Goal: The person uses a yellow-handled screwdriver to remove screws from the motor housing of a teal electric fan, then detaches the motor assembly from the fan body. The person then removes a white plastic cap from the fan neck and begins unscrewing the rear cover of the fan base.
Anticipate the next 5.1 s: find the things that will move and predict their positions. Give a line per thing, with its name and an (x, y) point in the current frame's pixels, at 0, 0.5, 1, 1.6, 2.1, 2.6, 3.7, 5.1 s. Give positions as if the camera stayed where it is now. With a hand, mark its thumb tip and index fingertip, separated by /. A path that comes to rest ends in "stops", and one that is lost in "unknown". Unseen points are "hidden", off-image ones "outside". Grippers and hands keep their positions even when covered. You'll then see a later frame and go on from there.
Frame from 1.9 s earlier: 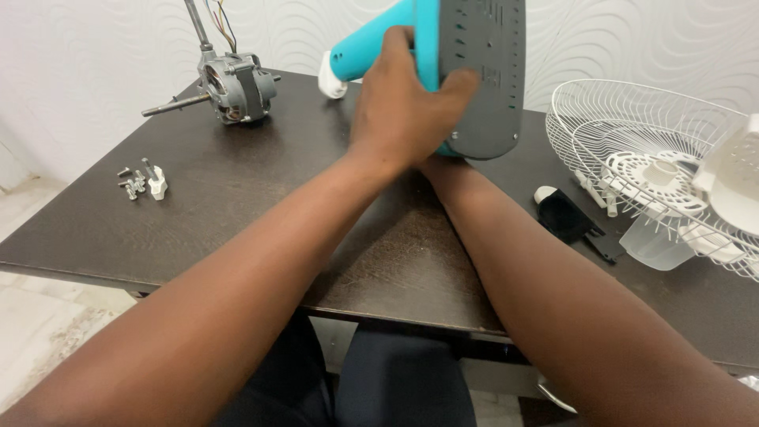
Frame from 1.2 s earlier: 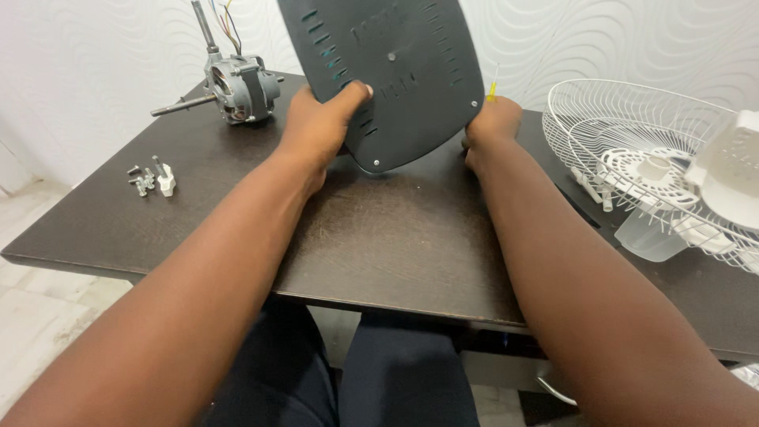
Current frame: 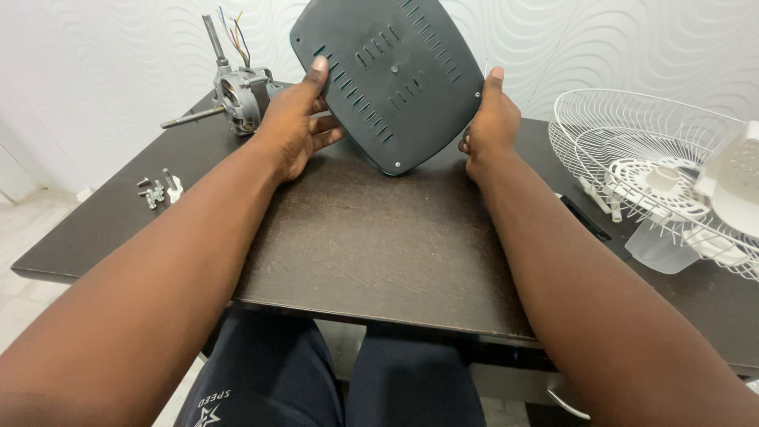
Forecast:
yellow-handled screwdriver: (486, 74) hidden hidden (458, 139) (461, 157) (460, 153) (466, 153) (458, 151)
small silver screw: (397, 165) (435, 152) (441, 143) (438, 141) (438, 141) (440, 141) (441, 137) (439, 144)
small silver screw: (478, 94) (481, 55) (466, 40) (466, 22) stops
left hand: (322, 59)/(333, 80) (344, 97)/(313, 81) (343, 97)/(323, 85) (346, 87)/(313, 67) (353, 92)/(322, 69) stops
right hand: (499, 69)/(469, 96) (475, 70)/(461, 87) (466, 85)/(452, 117) (458, 148)/(450, 141) (467, 164)/(470, 160) (469, 159)/(472, 159) (459, 153)/(463, 130) (471, 144)/(479, 126)

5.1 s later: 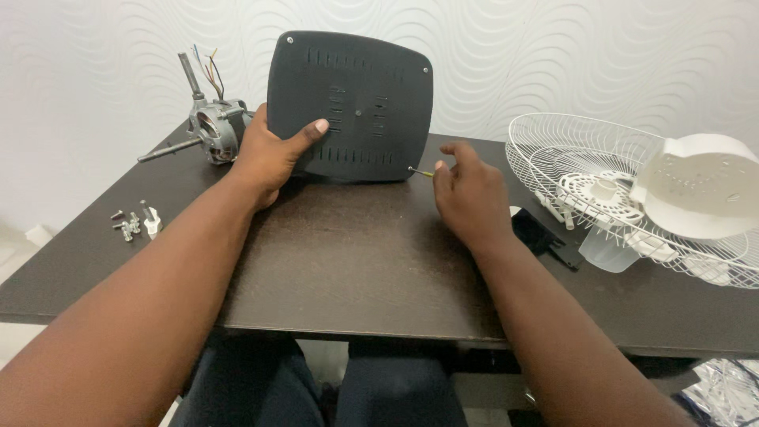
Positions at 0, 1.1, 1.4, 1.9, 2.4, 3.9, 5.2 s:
right hand: (440, 168)/(446, 151) (435, 189)/(442, 146) (427, 193)/(439, 179) (417, 181)/(434, 185) (419, 177)/(432, 183) (419, 185)/(431, 180) (419, 188)/(428, 179)

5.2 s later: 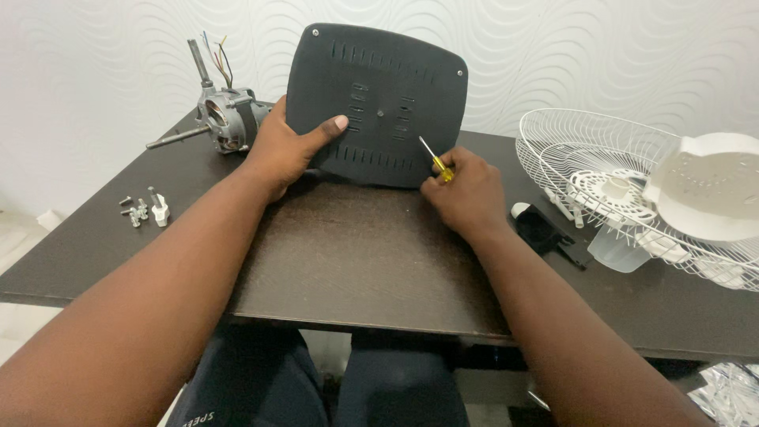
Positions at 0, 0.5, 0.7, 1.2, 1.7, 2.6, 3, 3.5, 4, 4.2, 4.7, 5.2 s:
yellow-handled screwdriver: (441, 166) (413, 184) (407, 188) (410, 188) (412, 182) (484, 82) (485, 80) (487, 76) (473, 73) (486, 72) (471, 77) (482, 75)
right hand: (431, 185)/(441, 176) (396, 201)/(398, 197) (391, 215)/(399, 213) (390, 215)/(396, 207) (392, 201)/(401, 203) (498, 91)/(499, 89) (497, 77)/(501, 83) (494, 70)/(502, 71) (481, 68)/(497, 74) (477, 76)/(483, 67) (479, 74)/(508, 98) (481, 79)/(491, 73)

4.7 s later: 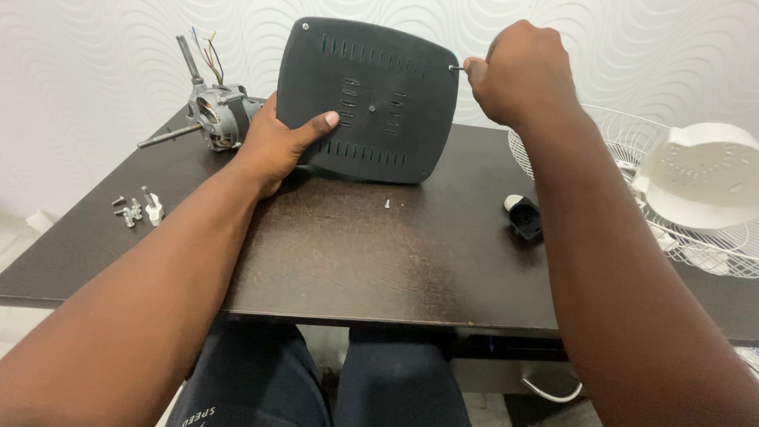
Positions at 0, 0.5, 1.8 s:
right hand: (472, 64)/(502, 88) (474, 69)/(484, 63) (488, 80)/(478, 62)

